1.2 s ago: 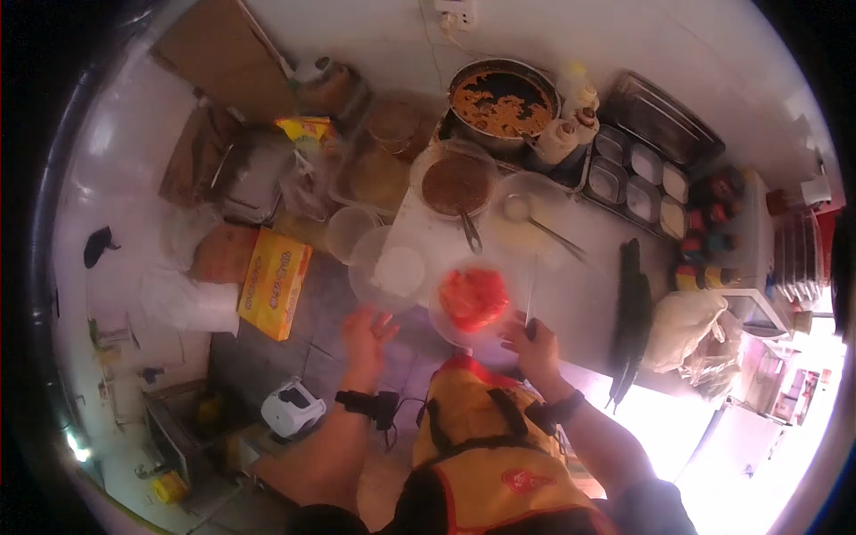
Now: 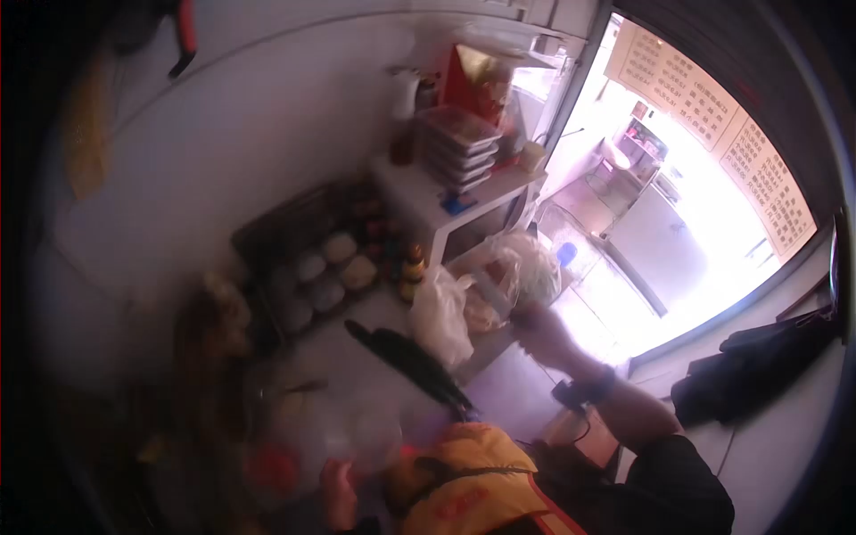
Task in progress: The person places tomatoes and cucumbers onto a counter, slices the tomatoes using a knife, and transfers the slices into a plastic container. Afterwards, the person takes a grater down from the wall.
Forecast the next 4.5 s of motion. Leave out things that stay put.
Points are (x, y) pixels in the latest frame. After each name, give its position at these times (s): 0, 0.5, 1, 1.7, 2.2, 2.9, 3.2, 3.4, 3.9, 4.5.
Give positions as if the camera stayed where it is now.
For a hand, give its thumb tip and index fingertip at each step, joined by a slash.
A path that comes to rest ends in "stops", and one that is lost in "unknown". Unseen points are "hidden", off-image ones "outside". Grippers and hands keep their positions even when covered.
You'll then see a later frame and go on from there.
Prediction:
kitchen knife with dark handle: (496, 298) (523, 211) (513, 238) (423, 190) (434, 195) stops
yellow plastic grater: (87, 131) (87, 131) (87, 131) (87, 131) (87, 131) (87, 131) (81, 110) (79, 108) hidden (452, 431)
left hand: (346, 464)/(346, 459) (362, 453)/(374, 449) (400, 464)/(404, 463) (401, 460)/(401, 460) (407, 446)/(410, 439) (73, 199)/(53, 226) (111, 147)/(63, 164) (102, 150)/(58, 156) (66, 198)/(55, 206) (377, 518)/(347, 521)
right hand: (512, 327)/(511, 319) (543, 225)/(538, 233) (531, 247)/(525, 249) (439, 203)/(440, 198) (450, 381)/(448, 372) (456, 387)/(452, 371) (446, 386)/(445, 365) (450, 384)/(452, 362) (461, 369)/(451, 334) (452, 396)/(442, 395)

